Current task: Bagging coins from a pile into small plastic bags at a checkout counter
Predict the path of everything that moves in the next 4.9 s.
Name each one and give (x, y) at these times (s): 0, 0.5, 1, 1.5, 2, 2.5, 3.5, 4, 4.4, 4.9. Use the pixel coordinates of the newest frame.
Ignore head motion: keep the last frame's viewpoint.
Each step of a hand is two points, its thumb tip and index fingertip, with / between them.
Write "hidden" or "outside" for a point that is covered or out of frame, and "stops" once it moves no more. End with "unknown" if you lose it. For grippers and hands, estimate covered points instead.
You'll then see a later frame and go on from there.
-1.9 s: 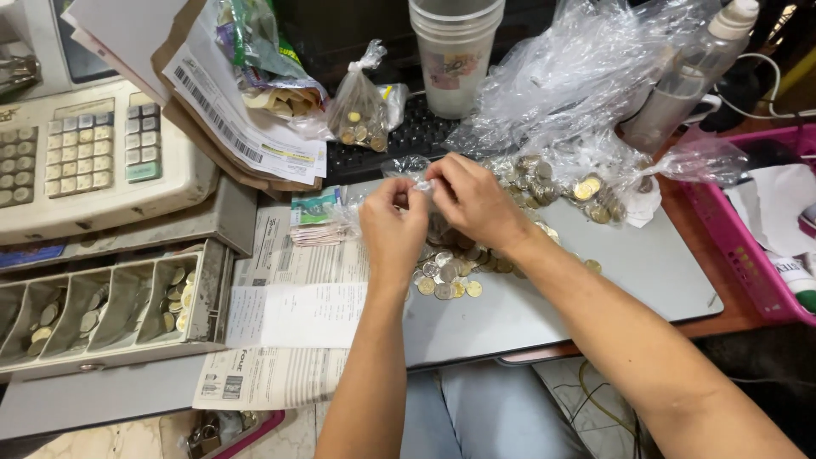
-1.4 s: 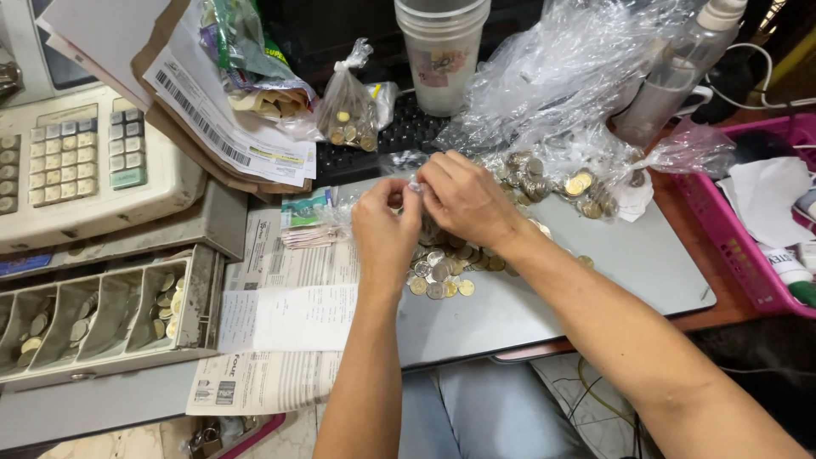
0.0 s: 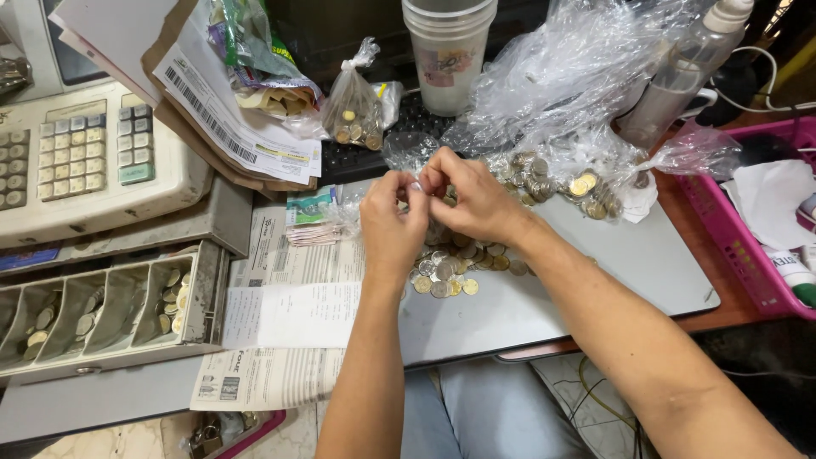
clear plastic coin bag: (433, 226) (433, 224) (428, 222) (437, 217) (434, 220) (432, 221) (434, 217) (446, 208) (446, 176) (416, 201)
left hand: (415, 188)/(418, 188) (412, 188)/(415, 189) (406, 188)/(410, 190) (424, 189)/(432, 183) (417, 191)/(419, 195) (410, 193)/(409, 200) (407, 189)/(411, 194) (448, 190)/(452, 189) (429, 194)/(417, 192) (439, 200)/(415, 182)
right hand: (425, 197)/(434, 185) (422, 190)/(414, 183) (428, 180)/(426, 179) (437, 185)/(432, 185) (436, 186)/(431, 189) (423, 186)/(418, 186) (424, 196)/(431, 201) (450, 149)/(442, 158) (529, 86)/(521, 94) (418, 178)/(414, 183)

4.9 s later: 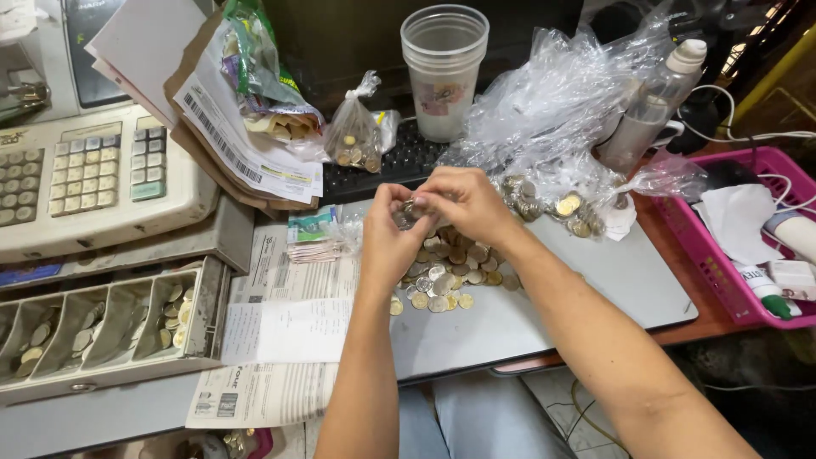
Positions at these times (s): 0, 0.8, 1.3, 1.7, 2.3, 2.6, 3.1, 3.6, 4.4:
clear plastic coin bag: (414, 217) (445, 205) (440, 203) (428, 235) (409, 203) (421, 179) (426, 181) (436, 136) (546, 80)
left hand: (436, 216)/(414, 199) (427, 215)/(429, 206) (408, 199)/(394, 201) (407, 195)/(387, 195) (440, 223)/(407, 189) (423, 218)/(429, 213) (405, 220)/(420, 223) (399, 226)/(407, 232) (397, 216)/(403, 209)
right hand: (417, 195)/(413, 200) (442, 163)/(437, 171) (454, 155)/(449, 159) (414, 216)/(402, 199) (413, 173)/(407, 182) (412, 137)/(408, 145) (429, 121)/(427, 122) (459, 46)/(455, 45) (576, 40)/(536, 17)

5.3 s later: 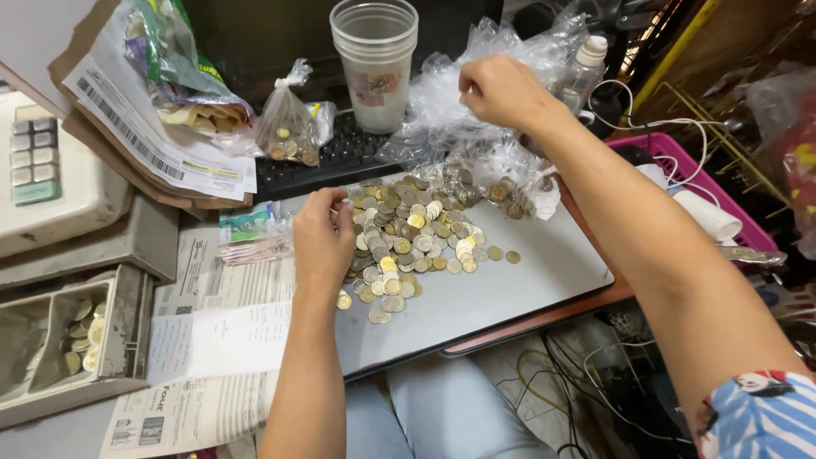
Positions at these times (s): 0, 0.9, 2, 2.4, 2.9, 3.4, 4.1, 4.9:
knotted clear plastic coin bag: (459, 182) (422, 184) (418, 237) (413, 232) (399, 240) (402, 239) (402, 234) (408, 235)
left hand: (347, 208)/(344, 198) (392, 209)/(368, 177) (410, 227)/(399, 202) (395, 211)/(397, 198) (379, 204)/(384, 207) (379, 201)/(384, 205) (385, 200)/(378, 202) (389, 201)/(388, 188)
right hand: (464, 107)/(460, 98) (409, 143)/(413, 153) (410, 185)/(408, 184) (397, 178)/(391, 170) (384, 206)/(377, 196) (391, 195)/(387, 199) (394, 189)/(394, 194) (393, 198)/(383, 197)

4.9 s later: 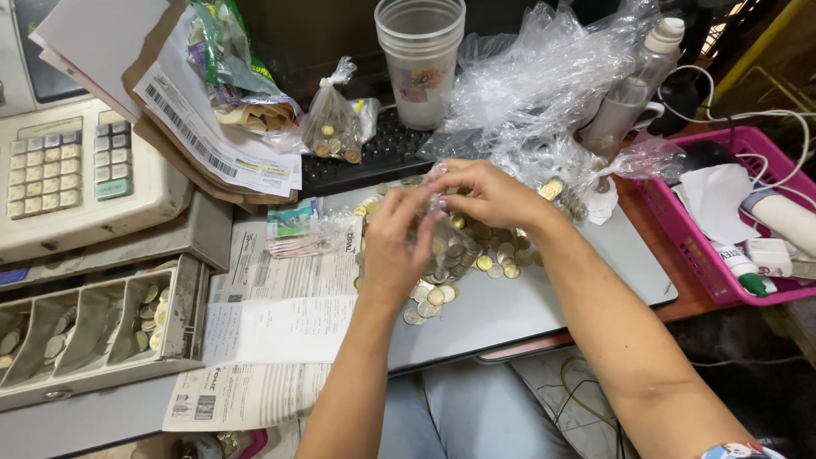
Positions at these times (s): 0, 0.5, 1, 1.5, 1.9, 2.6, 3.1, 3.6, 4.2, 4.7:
knotted clear plastic coin bag: (449, 240) (452, 239) (432, 235) (435, 234) (435, 238) (428, 240) stops
left hand: (430, 205)/(429, 191) (448, 217)/(442, 203) (416, 206)/(421, 201) (411, 202)/(417, 193) (408, 202)/(412, 196) (393, 203)/(398, 206) (400, 204)/(404, 205) (405, 201)/(412, 199) (394, 205)/(401, 207) (398, 207)/(405, 209)
right hand: (434, 201)/(424, 199) (438, 185)/(454, 198) (425, 202)/(416, 187) (424, 190)/(430, 195) (422, 196)/(429, 200) (418, 200)/(416, 189) (414, 197)/(415, 198) (414, 195)/(421, 198) (416, 198)/(419, 203) (410, 199)/(410, 199)

